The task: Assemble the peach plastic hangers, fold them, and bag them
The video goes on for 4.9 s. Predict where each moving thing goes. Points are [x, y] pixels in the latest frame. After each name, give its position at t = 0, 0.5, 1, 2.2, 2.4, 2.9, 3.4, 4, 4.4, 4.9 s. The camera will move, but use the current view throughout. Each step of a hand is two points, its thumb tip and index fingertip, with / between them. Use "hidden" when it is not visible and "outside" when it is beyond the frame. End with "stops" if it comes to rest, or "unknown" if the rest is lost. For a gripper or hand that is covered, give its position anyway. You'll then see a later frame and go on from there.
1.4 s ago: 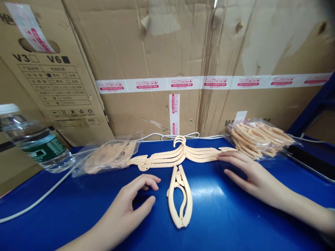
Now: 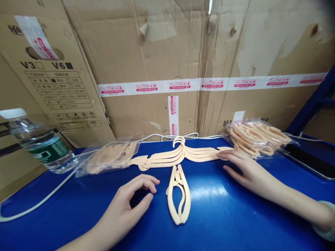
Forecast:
peach folding plastic hanger: [184, 156] [184, 156] [184, 158] [185, 162] [182, 163] [183, 164] [183, 162] [188, 173] [196, 227] [190, 217]
left hand: [150, 192]/[153, 196] [150, 190]/[153, 195] [151, 192]/[154, 196] [155, 195]/[158, 172] [152, 186]/[158, 176] [154, 186]/[158, 182] [155, 184]/[159, 182] [156, 184]/[154, 170] [173, 203]/[169, 203] [172, 216]/[160, 211]
right hand: [225, 165]/[216, 158] [224, 165]/[214, 156] [221, 168]/[210, 159] [226, 178]/[215, 175] [228, 179]/[214, 173] [246, 176]/[220, 169] [246, 174]/[222, 165] [231, 166]/[222, 158] [216, 198]/[221, 197] [220, 247]/[194, 211]

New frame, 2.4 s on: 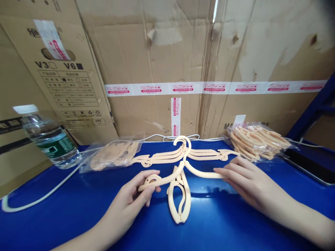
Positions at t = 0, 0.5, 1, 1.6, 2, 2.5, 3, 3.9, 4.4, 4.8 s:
peach folding plastic hanger: [184, 162] [184, 163] [184, 161] [188, 171] [195, 221] [191, 212] [192, 205] [196, 211] [199, 221] [213, 192]
left hand: [155, 183]/[160, 174] [156, 183]/[160, 180] [158, 181]/[161, 180] [159, 181]/[156, 168] [174, 199]/[170, 199] [174, 211]/[162, 206] outside/[190, 204] outside/[188, 197] outside/[188, 213] [175, 250]/[192, 215]
right hand: [228, 179]/[214, 173] [245, 176]/[220, 169] [245, 174]/[222, 166] [230, 167]/[222, 158] [216, 195]/[220, 195] [219, 241]/[194, 207] [222, 245]/[199, 200] outside/[197, 208] outside/[200, 214] [220, 204]/[202, 179]

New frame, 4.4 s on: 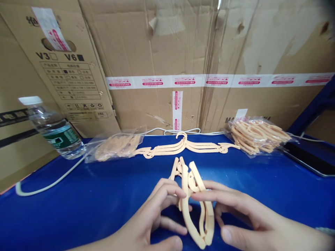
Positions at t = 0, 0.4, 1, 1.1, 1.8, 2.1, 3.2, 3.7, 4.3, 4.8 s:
peach folding plastic hanger: [198, 204] [212, 181] [204, 181] [202, 180] stops
left hand: [185, 240]/[188, 196] [176, 227]/[192, 197] [171, 229]/[194, 226] [176, 237]/[193, 218] [180, 245]/[190, 204] [178, 243]/[191, 203] [178, 248]/[193, 206] [170, 207]/[183, 190] [160, 192]/[171, 181] [156, 188]/[167, 180]
right hand: [225, 238]/[199, 198] [218, 189]/[202, 169] [214, 206]/[200, 170] [214, 206]/[198, 171] [216, 214]/[195, 183] [216, 217]/[193, 183] [216, 216]/[195, 180] [214, 206]/[196, 177] [217, 196]/[202, 173] [218, 187]/[203, 170]

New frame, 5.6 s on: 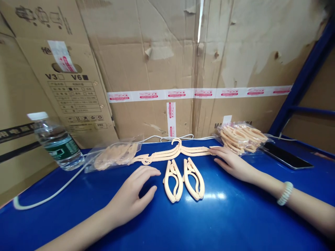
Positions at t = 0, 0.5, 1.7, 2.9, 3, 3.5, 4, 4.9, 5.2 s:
peach folding plastic hanger: [181, 152] [181, 152] [189, 148] [180, 162] [181, 162] [188, 188] [184, 203] [189, 195] [195, 197]
left hand: [153, 184]/[161, 176] [156, 189]/[168, 179] [152, 174]/[145, 158] [160, 179]/[162, 177] [161, 179]/[162, 176] [162, 178]/[158, 168] [174, 191]/[170, 186] [177, 209]/[182, 186] [176, 223]/[179, 184]
right hand: [215, 158]/[207, 153] [210, 159]/[203, 154] [216, 160]/[212, 159] [219, 165]/[210, 156] [216, 165]/[211, 154] [212, 161]/[208, 153] [203, 210]/[190, 198] [208, 219]/[191, 193] [212, 207]/[195, 189]

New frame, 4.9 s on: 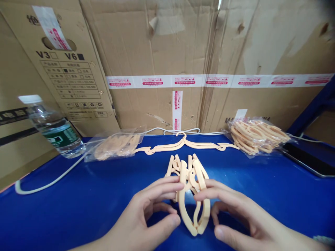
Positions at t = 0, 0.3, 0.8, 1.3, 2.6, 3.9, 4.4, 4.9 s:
peach folding plastic hanger: [173, 173] [173, 173] [173, 173] [173, 176] [166, 173] [166, 170] stops
peach folding plastic hanger: [197, 171] [197, 171] [197, 171] [197, 171] [189, 174] stops
peach folding plastic hanger: [194, 199] [201, 202] [219, 173] [215, 175] [207, 172] stops
left hand: [179, 216]/[187, 189] [178, 233]/[184, 187] [166, 209]/[172, 170] [173, 234]/[193, 203] [172, 224]/[189, 199] [166, 223]/[184, 204] [156, 206]/[182, 202] [162, 203]/[175, 195]
right hand: [217, 232]/[197, 198] [223, 218]/[202, 194] [221, 186]/[209, 165] [221, 200]/[206, 170] [212, 244]/[192, 185] [219, 194]/[209, 193] [223, 192]/[212, 193] [225, 191]/[212, 192]

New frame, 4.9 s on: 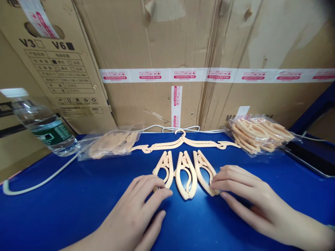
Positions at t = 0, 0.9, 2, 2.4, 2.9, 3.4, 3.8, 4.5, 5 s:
peach folding plastic hanger: [184, 141] [184, 141] [184, 141] [184, 141] [184, 141] [185, 142] [187, 140] [191, 139] [183, 155]
left hand: [158, 207]/[173, 198] [158, 206]/[174, 198] [156, 209]/[170, 194] [156, 205]/[170, 195] [147, 169]/[153, 168] [145, 174]/[153, 162] [146, 175]/[154, 169] [148, 172]/[142, 144] [154, 172]/[158, 167]
right hand: [226, 194]/[213, 195] [224, 193]/[214, 195] [220, 194]/[208, 193] [221, 194]/[207, 190] [218, 159]/[213, 143] [220, 157]/[213, 152] [219, 154]/[218, 156] [231, 160]/[227, 156] [234, 171]/[219, 164]

